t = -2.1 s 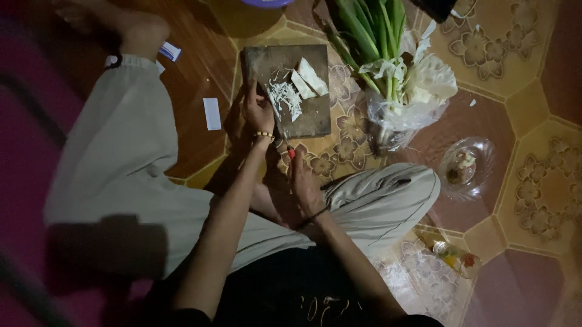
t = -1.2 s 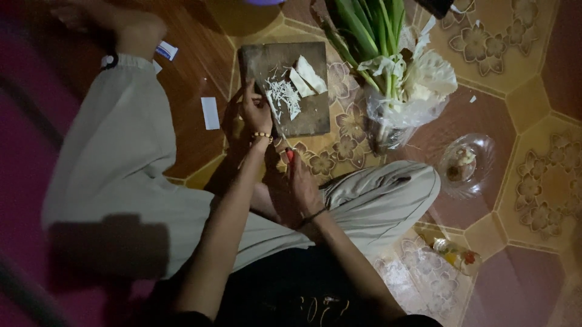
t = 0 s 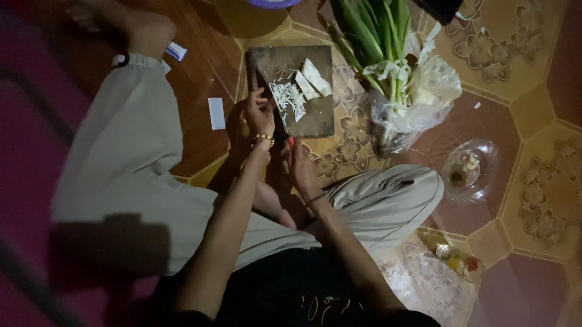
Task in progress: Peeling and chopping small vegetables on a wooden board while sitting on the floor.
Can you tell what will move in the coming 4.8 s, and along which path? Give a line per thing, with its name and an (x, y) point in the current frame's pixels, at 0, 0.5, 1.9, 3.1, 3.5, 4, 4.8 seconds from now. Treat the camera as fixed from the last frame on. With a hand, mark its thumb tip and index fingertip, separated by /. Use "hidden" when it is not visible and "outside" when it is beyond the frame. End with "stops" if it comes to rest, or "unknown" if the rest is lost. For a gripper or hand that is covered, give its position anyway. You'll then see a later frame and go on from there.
knife with red and black handle: (278, 116) (276, 119) (279, 125) (274, 115) (281, 130) (276, 124) (283, 127)
right hand: (288, 155)/(298, 138) (286, 165)/(292, 141) (288, 165)/(292, 143) (285, 154)/(289, 137) (282, 167)/(289, 148) (286, 162)/(291, 144) (290, 161)/(296, 150)

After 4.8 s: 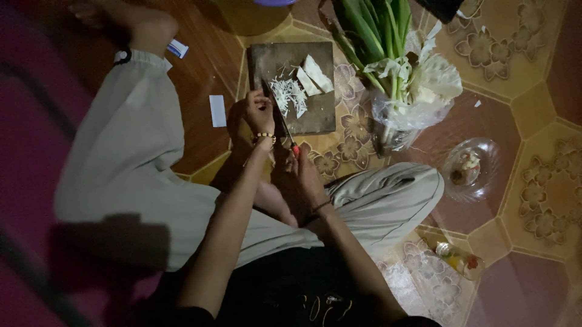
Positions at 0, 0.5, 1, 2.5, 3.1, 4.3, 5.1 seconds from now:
knife with red and black handle: (285, 125) (285, 131) (281, 128) (289, 122) (310, 133) (311, 139) (297, 146)
pile of white vegetable shreds: (288, 95) (288, 95) (288, 95) (291, 95) (290, 97) (306, 103) (306, 103)
left hand: (268, 101)/(264, 92) (266, 101)/(262, 90) (264, 101)/(261, 91) (268, 101)/(263, 91) (262, 89)/(263, 76) (258, 93)/(262, 83) (293, 83)/(299, 67)
right hand: (292, 160)/(298, 148) (295, 166)/(296, 154) (285, 166)/(291, 145) (296, 156)/(299, 147) (323, 163)/(324, 155) (332, 163)/(332, 151) (314, 172)/(316, 155)

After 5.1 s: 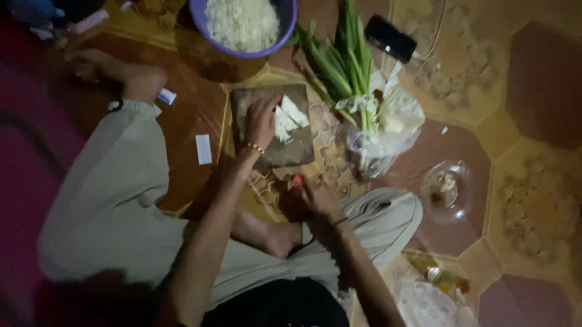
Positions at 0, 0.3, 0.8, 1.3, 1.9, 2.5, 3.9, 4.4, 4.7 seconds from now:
knife with red and black handle: (280, 171) (283, 171) (285, 165) (301, 148) (292, 147) (298, 149) (338, 134) (337, 110) (293, 121)
white vegetable slice: (285, 119) (285, 119) (294, 123) (264, 93) (237, 100) (233, 97) (239, 31) (207, 56) (191, 72)
pile of white vegetable shreds: (282, 132) (282, 132) (282, 132) (286, 121) (283, 123) (286, 119) (295, 111) stops
left hand: (272, 115)/(276, 101) (285, 110)/(280, 97) (302, 117)/(297, 107) (259, 99)/(255, 77) (236, 107)/(227, 92) (229, 104)/(222, 92) (234, 37)/(229, 23) (201, 63)/(200, 49) (187, 79)/(183, 68)
right hand: (297, 194)/(299, 179) (300, 194)/(299, 181) (302, 190)/(301, 179) (316, 178)/(317, 168) (305, 174)/(306, 166) (313, 180)/(314, 170) (332, 161)/(336, 155) (326, 157)/(340, 137) (316, 149)/(314, 134)

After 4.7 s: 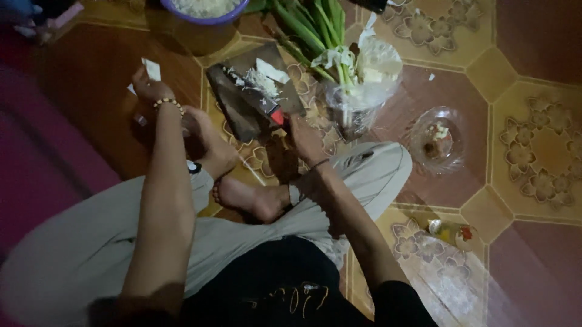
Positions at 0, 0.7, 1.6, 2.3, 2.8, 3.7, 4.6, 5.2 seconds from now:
knife with red and black handle: (264, 104) (260, 115) (260, 115) (260, 115) (260, 115) (258, 116) (278, 119) (268, 129)
white vegetable slice: (151, 70) (162, 77) (210, 49) (226, 65) (195, 106) (230, 107) (244, 105) (242, 103)
left hand: (148, 78)/(141, 67) (158, 86)/(155, 75) (210, 47)/(193, 43) (228, 71)/(206, 60) (194, 110)/(182, 101) (223, 110)/(219, 100) (237, 110)/(235, 98) (241, 110)/(239, 89)
right hand: (294, 130)/(289, 115) (244, 157)/(241, 141) (253, 220)/(270, 210) (259, 210)/(285, 223) (257, 210)/(264, 201) (290, 144)/(294, 134) (292, 150)/(295, 145) (284, 165)/(285, 152)

